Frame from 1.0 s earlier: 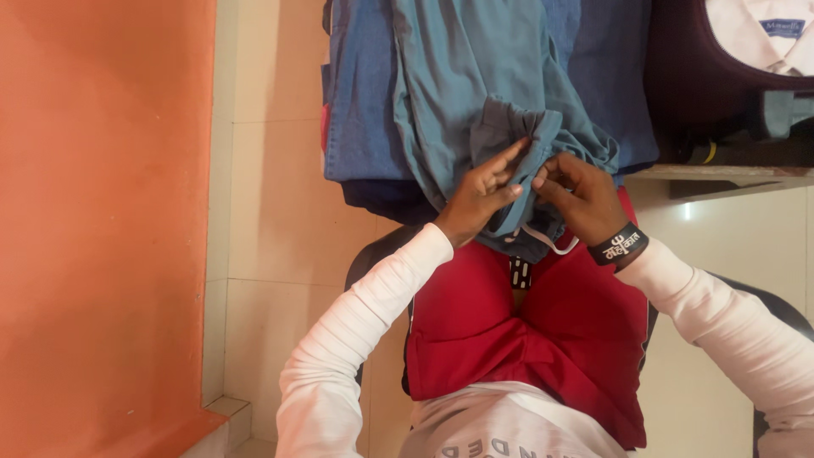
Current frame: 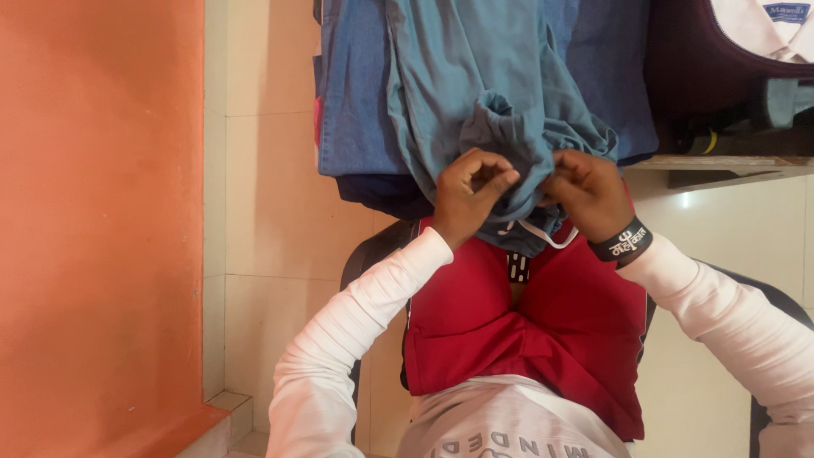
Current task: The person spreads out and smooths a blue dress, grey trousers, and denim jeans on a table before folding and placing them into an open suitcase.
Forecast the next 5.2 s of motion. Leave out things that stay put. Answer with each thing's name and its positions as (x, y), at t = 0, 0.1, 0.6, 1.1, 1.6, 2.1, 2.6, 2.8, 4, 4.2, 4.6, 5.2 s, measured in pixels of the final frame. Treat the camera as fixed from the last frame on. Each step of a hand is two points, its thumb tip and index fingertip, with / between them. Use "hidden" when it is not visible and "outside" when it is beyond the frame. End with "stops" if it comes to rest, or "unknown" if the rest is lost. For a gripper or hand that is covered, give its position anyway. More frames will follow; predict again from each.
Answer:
teal-grey drawstring trousers: (493, 104) (494, 104) (495, 104) (496, 105) (491, 107) (491, 107) (491, 106) (492, 107) (491, 108) (483, 103) (478, 83) (484, 87)
left hand: (517, 181)/(510, 174) (520, 189)/(505, 178) (503, 188)/(501, 192) (484, 180)/(495, 177) (512, 201)/(517, 195) (512, 199)/(517, 189) (516, 204)/(523, 188) (528, 217)/(519, 183) (413, 135)/(422, 144) (339, 130)/(364, 125) (496, 175)/(473, 133) (505, 182)/(517, 145)
right hand: (548, 177)/(536, 166) (564, 161)/(551, 158) (611, 135)/(594, 137) (564, 184)/(565, 170) (575, 160)/(592, 153) (532, 195)/(559, 185) (527, 202)/(542, 191) (535, 192)/(544, 189) (562, 210)/(589, 190) (542, 219)/(567, 198) (625, 135)/(596, 113) (534, 196)/(553, 164)

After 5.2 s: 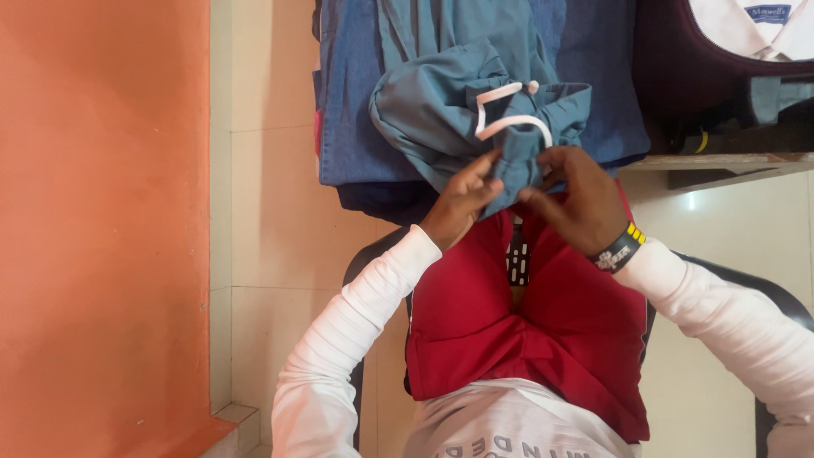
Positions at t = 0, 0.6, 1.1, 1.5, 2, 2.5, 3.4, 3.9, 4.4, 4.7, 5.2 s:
teal-grey drawstring trousers: (473, 92) (467, 87) (469, 89) (466, 89) (466, 89) (473, 88) (485, 92) (490, 95) (486, 92) (489, 99) (486, 100)
left hand: (497, 183)/(508, 147) (495, 182)/(493, 179) (503, 184)/(496, 176) (493, 166)/(486, 171) (465, 173)/(466, 159) (486, 164)/(478, 167) (511, 204)/(513, 165) (514, 194)/(510, 163) (475, 171)/(469, 157) (481, 172)/(463, 131) (403, 180)/(415, 160)
right hand: (526, 195)/(543, 163) (561, 179)/(586, 172) (556, 168)/(564, 151) (549, 170)/(561, 142) (590, 142)/(602, 112) (528, 183)/(535, 170) (515, 197)/(524, 190) (530, 177)/(536, 174) (557, 185)/(587, 121) (573, 187)/(605, 115) (640, 227)/(599, 205)

